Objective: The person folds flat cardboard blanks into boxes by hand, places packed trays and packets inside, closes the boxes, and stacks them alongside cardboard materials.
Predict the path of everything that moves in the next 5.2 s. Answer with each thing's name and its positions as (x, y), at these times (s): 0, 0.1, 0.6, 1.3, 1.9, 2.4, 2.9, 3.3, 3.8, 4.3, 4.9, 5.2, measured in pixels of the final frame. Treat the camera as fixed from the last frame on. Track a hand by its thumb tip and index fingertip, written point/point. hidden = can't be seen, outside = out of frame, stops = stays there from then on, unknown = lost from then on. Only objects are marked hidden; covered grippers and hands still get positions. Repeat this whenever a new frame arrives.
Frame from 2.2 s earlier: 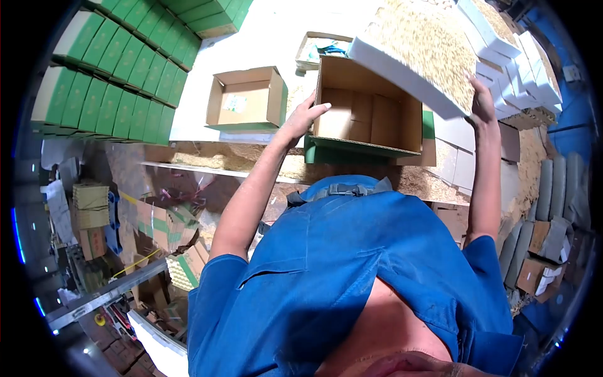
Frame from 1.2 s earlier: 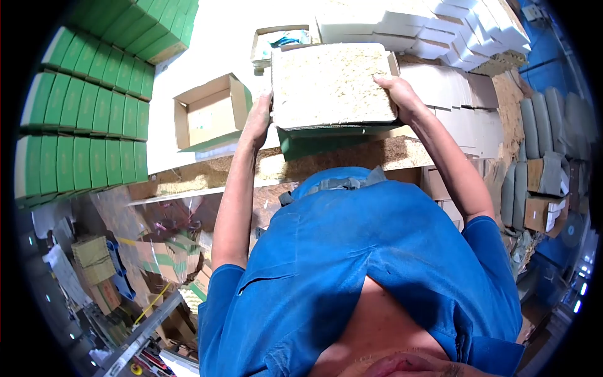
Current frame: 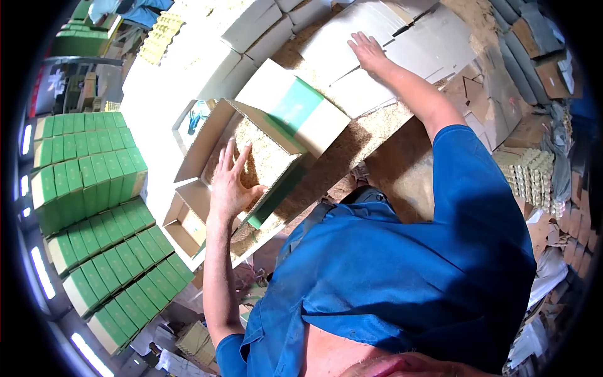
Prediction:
white foam tray packed with husks: (259, 158) (260, 159) (233, 184) hidden hidden hidden hidden hidden hidden hidden hidden hidden
flat cardboard sheet: (341, 47) (337, 50) outside (220, 190) (228, 182) (233, 173) (243, 173) stops
small printed packet: hidden hidden hidden hidden hidden (186, 133) (172, 143) (203, 173) (230, 172) (254, 169) (234, 193) (234, 193)
small printed packet: hidden hidden hidden hidden hidden (183, 137) (169, 148) (187, 191) (177, 201) (171, 184) (165, 150) (186, 137)
left hand: (263, 191)/(250, 145) (263, 189)/(251, 144) (220, 192)/(202, 170) (188, 132)/(186, 129) (184, 137)/(187, 134) (178, 140)/(178, 140) (162, 157)/(162, 157) (183, 204)/(181, 202) (178, 210)/(176, 208) (167, 195)/(165, 193) (161, 153)/(159, 154) (180, 137)/(176, 142)
right hand: (366, 53)/(352, 41) (364, 54)/(351, 44) outside (208, 159)/(189, 156) (239, 187)/(224, 177) (252, 192)/(233, 177) (255, 191)/(245, 179) (211, 182)/(190, 157) (225, 172)/(227, 170) (224, 170)/(243, 154) (153, 144)/(156, 135) (183, 134)/(185, 125)

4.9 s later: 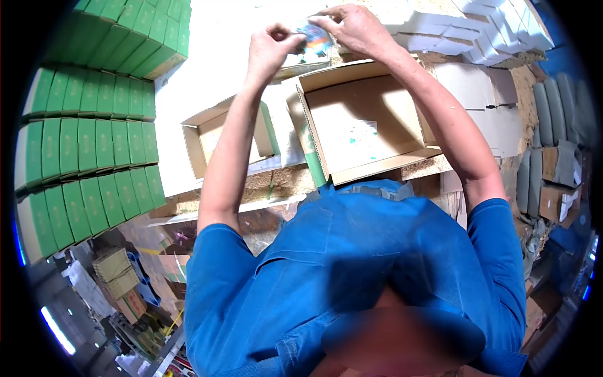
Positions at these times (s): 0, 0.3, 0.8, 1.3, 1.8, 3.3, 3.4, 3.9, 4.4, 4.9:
green and brown cardboard box: (363, 121) (363, 121) (363, 121) (366, 118) (359, 129) (227, 130) (226, 128) (210, 125) stops
small printed packet: (313, 40) (283, 50) (284, 50) hidden hidden hidden hidden hidden hidden hidden
green and brown cardboard box: hidden hidden hidden hidden hidden (362, 115) (362, 115) (362, 115) (359, 114) (380, 113)
left hand: (303, 38)/(295, 37) (276, 45)/(269, 46) (275, 52)/(266, 44) (339, 139)/(312, 113) (321, 143)/(302, 116) (199, 151)/(209, 151) (197, 151)/(208, 151) (204, 184)/(206, 179) (312, 150)/(300, 138) (315, 145)/(304, 131)
right hand: (323, 23)/(325, 19) (379, 49)/(375, 43) (458, 110)/(451, 98) (393, 124)/(397, 101) (403, 125)/(395, 120) (253, 124)/(263, 114) (249, 129)/(268, 108) (378, 112)/(381, 95) (427, 118)/(435, 105) (478, 98)/(474, 87)

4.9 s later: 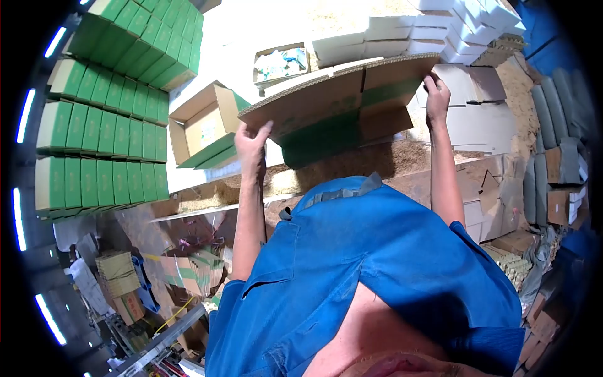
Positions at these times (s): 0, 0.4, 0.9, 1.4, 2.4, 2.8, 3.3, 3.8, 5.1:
green and brown cardboard box: (339, 106) (342, 107) (358, 118) (350, 95) (336, 105) (340, 107) (332, 124) (340, 106) (334, 107)
left hand: (268, 122)/(262, 113) (255, 111)/(265, 112) (290, 130)/(295, 118) (336, 108)/(313, 91) (319, 110)/(278, 75) (318, 109)/(301, 80) (259, 102)/(281, 111) (291, 97)/(297, 99) (298, 109)/(302, 109)
right hand: (428, 75)/(425, 68) (420, 51)/(417, 52) (445, 64)/(437, 61) (385, 55)/(391, 51) (371, 82)/(363, 79) (385, 152)/(388, 114) (395, 142)/(405, 96) (362, 59)/(379, 62) (394, 15)/(391, 21)

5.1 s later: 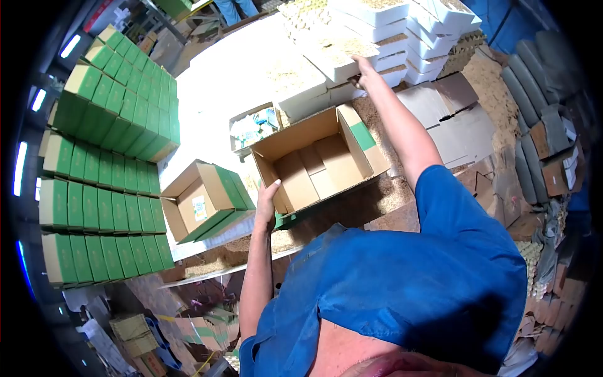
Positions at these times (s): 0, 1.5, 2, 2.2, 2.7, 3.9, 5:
green and brown cardboard box: (311, 165) (324, 184) (311, 166) stops
white foam tray packed with husks: (334, 49) (303, 156) (324, 164) (324, 170) (331, 169) (333, 168) hidden
flat cardboard sheet: (424, 106) (424, 106) (424, 106) (424, 106) (424, 106) (415, 107) (306, 167)
left hand: (275, 181)/(280, 178) (264, 179)/(257, 163) (320, 197)/(322, 155) (317, 197)/(324, 161) (318, 199)/(326, 160) (319, 199)/(325, 161) (330, 179)/(338, 148)
right hand: (350, 56)/(349, 62) (336, 137)/(333, 139) (347, 159)/(349, 153) (352, 154)/(347, 150) (396, 133)/(414, 118) (436, 116)/(436, 119) (357, 169)/(351, 162)

